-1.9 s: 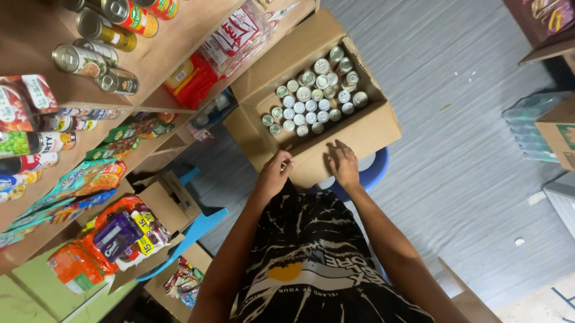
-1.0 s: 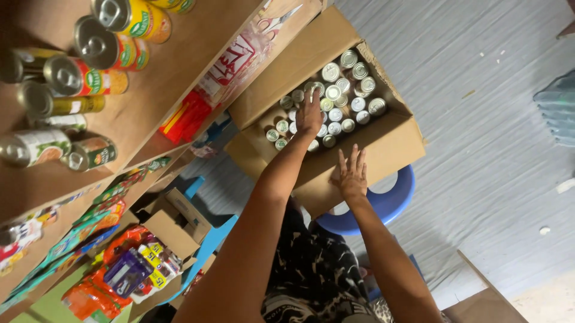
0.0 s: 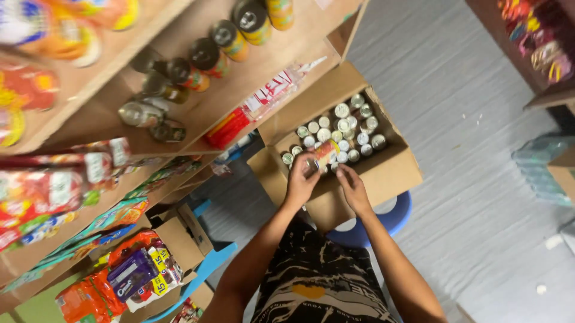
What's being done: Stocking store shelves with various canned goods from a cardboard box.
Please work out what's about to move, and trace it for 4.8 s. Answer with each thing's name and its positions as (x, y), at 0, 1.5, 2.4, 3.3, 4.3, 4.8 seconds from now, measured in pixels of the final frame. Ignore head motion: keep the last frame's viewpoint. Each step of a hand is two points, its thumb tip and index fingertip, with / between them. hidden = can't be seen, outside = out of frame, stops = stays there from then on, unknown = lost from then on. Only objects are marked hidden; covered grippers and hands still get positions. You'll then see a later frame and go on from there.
Holiday carne norte can: (322, 156) outside outside hidden hidden hidden
left hand: (322, 171)/(315, 157) (280, 275)/(235, 229) (202, 286)/(149, 278) (117, 262)/(1, 263) (105, 220)/outside (101, 214)/outside
right hand: (334, 178)/(339, 167) (282, 255)/(269, 221) (200, 284)/(190, 221) unknown

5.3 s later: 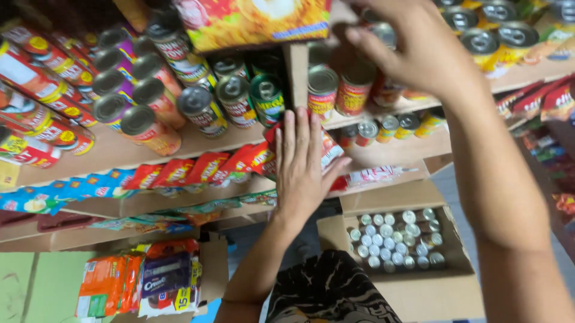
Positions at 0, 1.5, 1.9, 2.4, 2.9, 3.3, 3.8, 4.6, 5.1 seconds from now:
small yellow Argentina can: hidden (361, 222) (361, 222) (355, 222) (363, 226) (398, 243) (417, 249) (417, 251) (398, 237)
left hand: (347, 158)/(312, 116) (371, 252)/(368, 250) (352, 237)/(346, 223) (347, 230)/(344, 219) (355, 235)/(345, 227) (373, 238)/(368, 242) (381, 240)/(380, 238) (393, 239)/(398, 223) (389, 235)/(385, 213)

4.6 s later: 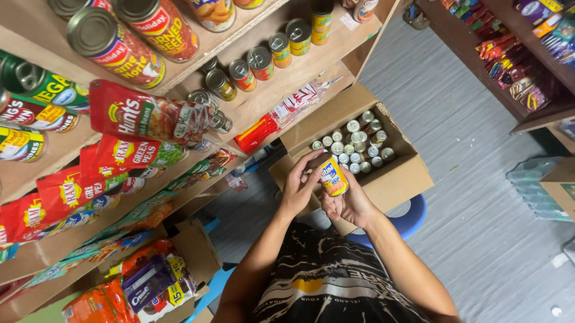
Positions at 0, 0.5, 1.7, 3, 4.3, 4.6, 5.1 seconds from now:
small yellow Argentina can: (331, 176) (299, 174) (276, 160) hidden hidden hidden hidden
left hand: (321, 169)/(322, 150) (308, 169)/(300, 148) (303, 180)/(286, 136) (294, 167)/(288, 143) (292, 161)/(287, 136) (303, 160)/(298, 139) (328, 174)/(326, 172)
right hand: (344, 163)/(330, 197) (328, 171)/(324, 158) (311, 153)/(319, 114) outside unknown

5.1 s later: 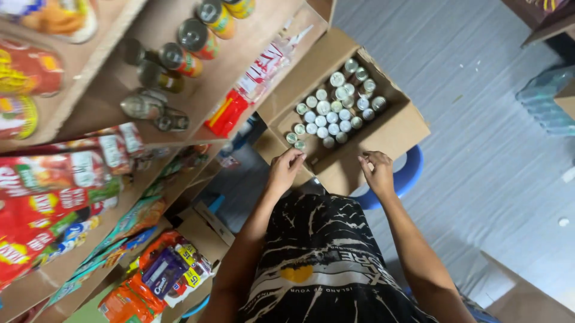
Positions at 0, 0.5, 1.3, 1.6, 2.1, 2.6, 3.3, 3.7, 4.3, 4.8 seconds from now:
Holiday carne norte can: (341, 93) (341, 93) (338, 96) (347, 103) (345, 152) (311, 175) (288, 176) (295, 215) (233, 213) (245, 212)
left hand: (304, 155)/(302, 153) (328, 146)/(325, 136) (338, 108)/(337, 93) (346, 115)/(336, 103) (330, 154)/(334, 146) (298, 178)/(315, 159) (300, 190)/(275, 163) (284, 213)/(281, 181) (281, 224)/(220, 191) (232, 217)/(264, 188)
right hand: (359, 159)/(366, 163) (385, 164)/(389, 158) (382, 167)/(389, 163) (379, 164)/(386, 159) (371, 161)/(371, 147) (323, 173)/(320, 144) (305, 170)/(303, 134) (311, 158)/(285, 169) (257, 204)/(248, 151) (284, 184)/(266, 139)

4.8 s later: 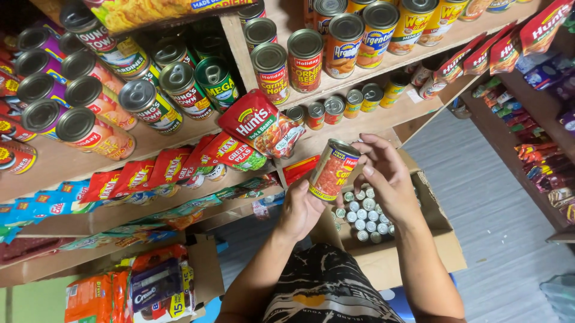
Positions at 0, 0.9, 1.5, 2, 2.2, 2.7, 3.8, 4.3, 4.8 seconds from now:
Holiday carne norte can: (333, 170) outside hidden hidden hidden hidden hidden hidden hidden
left hand: (307, 180)/(335, 175) (292, 129)/(252, 88) (292, 125)/(243, 82) (296, 125)/(245, 83) (299, 127)/(248, 84) (375, 193)/(374, 153) (391, 206)/(392, 193) (395, 184)/(401, 175) (389, 188)/(395, 181)
right hand: (363, 168)/(363, 137) outside outside outside outside (379, 199)/(387, 180) (400, 251)/(404, 244) (403, 254)/(408, 248) (401, 256)/(406, 251)

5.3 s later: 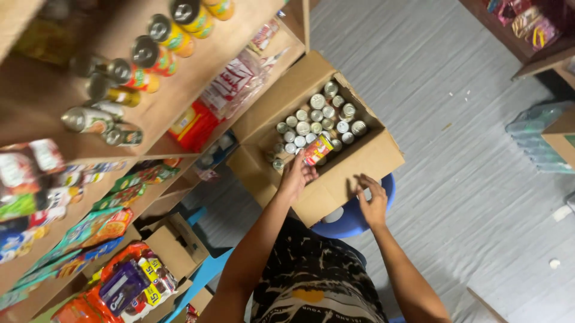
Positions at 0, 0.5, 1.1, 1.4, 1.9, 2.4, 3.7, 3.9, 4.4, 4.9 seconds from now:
Holiday carne norte can: (315, 151) (271, 206) (222, 233) (189, 274) outside outside hidden hidden hidden hidden
left hand: (302, 151)/(311, 157) (256, 189)/(281, 196) (231, 214)/(221, 193) (215, 238)/(195, 212) (170, 292)/(90, 262) (37, 269)/outside (59, 246)/outside (55, 247)/outside (134, 234)/(34, 237) (275, 194)/(273, 183)
right hand: (355, 189)/(356, 179) (299, 201)/(299, 162) (264, 219)/(265, 194) (243, 242)/(239, 217) (174, 269)/(157, 222) outside outside outside (234, 194)/(228, 185) (319, 198)/(317, 194)

